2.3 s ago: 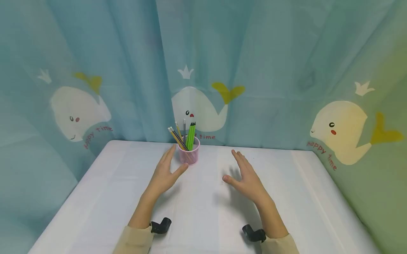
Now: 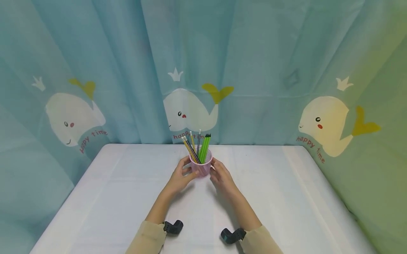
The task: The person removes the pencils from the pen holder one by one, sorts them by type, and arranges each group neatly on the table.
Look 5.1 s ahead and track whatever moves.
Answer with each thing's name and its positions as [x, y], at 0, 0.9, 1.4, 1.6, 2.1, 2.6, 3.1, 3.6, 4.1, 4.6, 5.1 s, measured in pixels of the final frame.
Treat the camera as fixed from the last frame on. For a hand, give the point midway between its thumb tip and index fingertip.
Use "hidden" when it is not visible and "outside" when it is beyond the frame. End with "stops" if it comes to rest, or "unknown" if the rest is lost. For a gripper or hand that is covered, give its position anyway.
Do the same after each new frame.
pink pen holder: [202, 166] [205, 177] [204, 177] [205, 177] [207, 179] stops
green pencil: hidden hidden hidden hidden [214, 162] [215, 161] [220, 157] [226, 154] [233, 153] [231, 160] [228, 168]
left hand: [195, 164] [199, 170] [199, 172] [200, 171] [203, 172] stops
right hand: [213, 161] [216, 157] [211, 161] [212, 160] [215, 163] [217, 161] [224, 153] [232, 149] [237, 148] [233, 153] [229, 160]

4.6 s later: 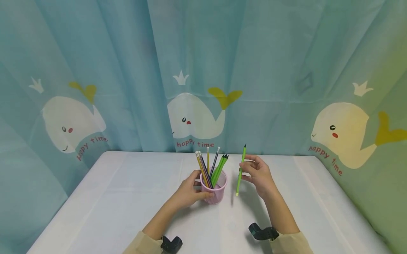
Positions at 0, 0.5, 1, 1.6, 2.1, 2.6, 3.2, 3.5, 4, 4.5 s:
green pencil: [241, 170] [237, 179] [238, 183] [238, 188] [232, 191] stops
right hand: [242, 162] [237, 169] [237, 174] [237, 178] [237, 180] [234, 177] [226, 168] [222, 169] [224, 173] [225, 175]

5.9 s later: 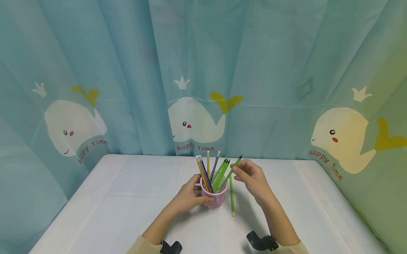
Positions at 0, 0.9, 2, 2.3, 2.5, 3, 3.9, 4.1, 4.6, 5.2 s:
green pencil: [231, 172] [241, 163] [248, 167] [250, 170] [250, 172] [247, 178] [245, 187] [245, 190] [245, 193] [235, 195]
right hand: [234, 169] [244, 161] [253, 158] [252, 160] [252, 161] [248, 167] [244, 175] [244, 177] [243, 180] [242, 180]

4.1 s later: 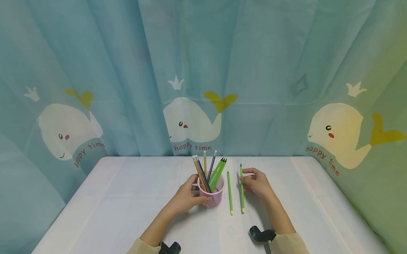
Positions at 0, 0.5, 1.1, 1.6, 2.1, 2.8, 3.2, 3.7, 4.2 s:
green pencil: [242, 188] [242, 191] [233, 193] stops
right hand: [241, 175] [241, 178] [239, 179] [237, 177] [229, 174] [222, 174] [222, 176] [223, 176] [226, 172]

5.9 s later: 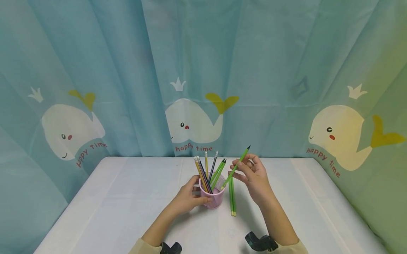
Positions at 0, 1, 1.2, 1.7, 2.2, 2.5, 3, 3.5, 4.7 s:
green pencil: [235, 168] [243, 171] [242, 175] [243, 182] [242, 190] [242, 191] [241, 194] [241, 195] [236, 197]
right hand: [240, 162] [244, 161] [243, 162] [242, 171] [240, 177] [239, 179] [238, 182] [238, 183] [232, 176]

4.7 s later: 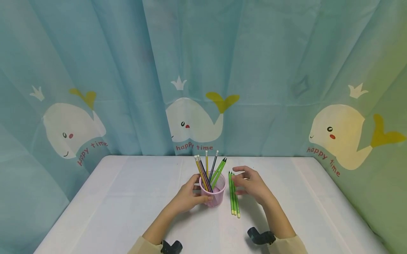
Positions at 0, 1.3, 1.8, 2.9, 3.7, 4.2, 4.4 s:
green pencil: hidden [220, 174] [222, 177] [232, 172] [244, 162] stops
right hand: [233, 175] [222, 176] [224, 177] [236, 167] [248, 158] stops

